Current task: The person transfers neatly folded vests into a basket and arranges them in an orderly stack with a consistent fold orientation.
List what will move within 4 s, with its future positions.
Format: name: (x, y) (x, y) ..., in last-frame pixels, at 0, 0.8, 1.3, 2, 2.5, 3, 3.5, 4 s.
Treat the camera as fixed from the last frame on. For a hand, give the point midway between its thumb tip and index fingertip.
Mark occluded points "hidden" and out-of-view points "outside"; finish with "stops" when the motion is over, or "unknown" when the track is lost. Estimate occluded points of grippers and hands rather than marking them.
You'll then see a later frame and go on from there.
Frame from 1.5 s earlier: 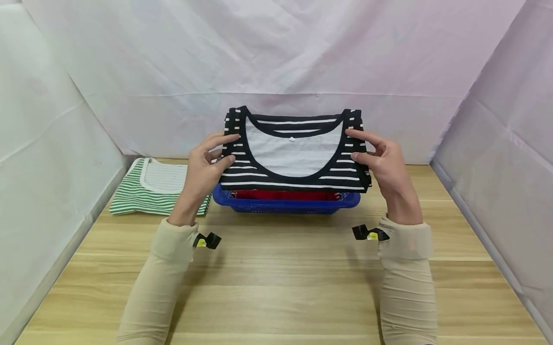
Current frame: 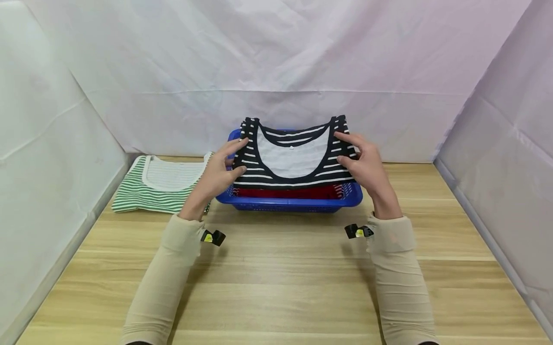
black and white striped vest: (293, 156) (291, 162) (291, 167) (289, 170) stops
left hand: (246, 153) (248, 159) (251, 163) (252, 166) (252, 165) (252, 167) (253, 173) (255, 171)
right hand: (337, 145) (333, 153) (330, 159) stops

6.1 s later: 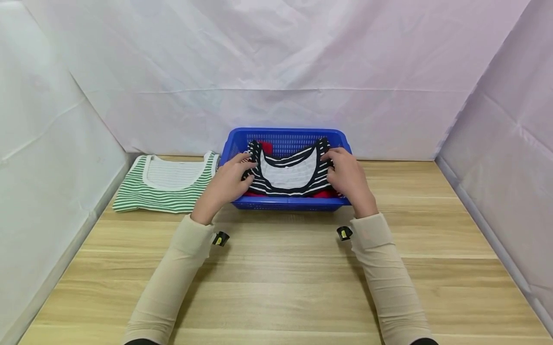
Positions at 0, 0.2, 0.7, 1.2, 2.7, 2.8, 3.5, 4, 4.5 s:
left hand: (254, 170) (256, 171) (256, 173) (255, 172) (251, 168) (250, 168) (240, 159) (176, 154) (143, 175)
right hand: (329, 163) (328, 163) (322, 165) (319, 170) (319, 173) (320, 171) (291, 167) (209, 204) (191, 219)

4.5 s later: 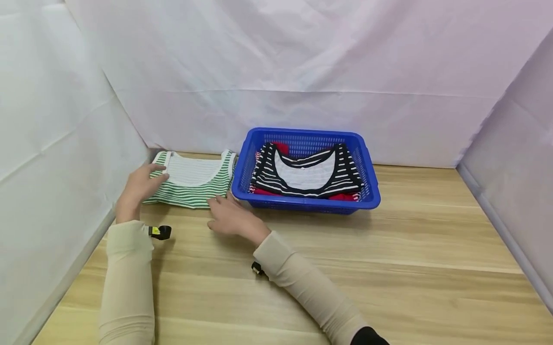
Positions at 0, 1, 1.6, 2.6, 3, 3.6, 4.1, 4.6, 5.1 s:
green and white striped vest: (189, 180) (187, 192) (186, 199) (182, 203) (181, 205) (180, 206) (181, 205) (179, 203) (175, 195)
left hand: (164, 170) (151, 179) (144, 189) (141, 194) (140, 190) (144, 185) (148, 189) (147, 187) (142, 178)
right hand: (207, 213) (211, 222) (206, 220) (205, 204) (204, 204) (209, 202) (210, 201) (212, 199) (208, 188)

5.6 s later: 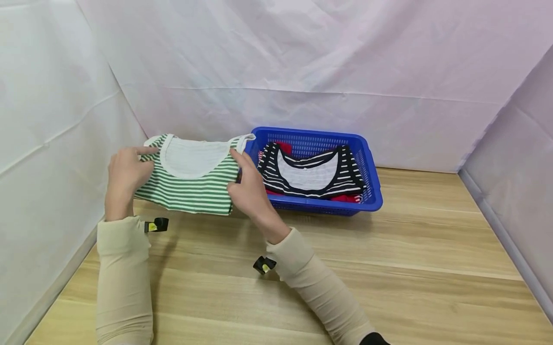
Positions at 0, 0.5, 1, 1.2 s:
green and white striped vest: (190, 173) (209, 154) (227, 143) hidden
left hand: (148, 158) (162, 135) (182, 134) unknown
right hand: (230, 166) (253, 147) (274, 139) unknown

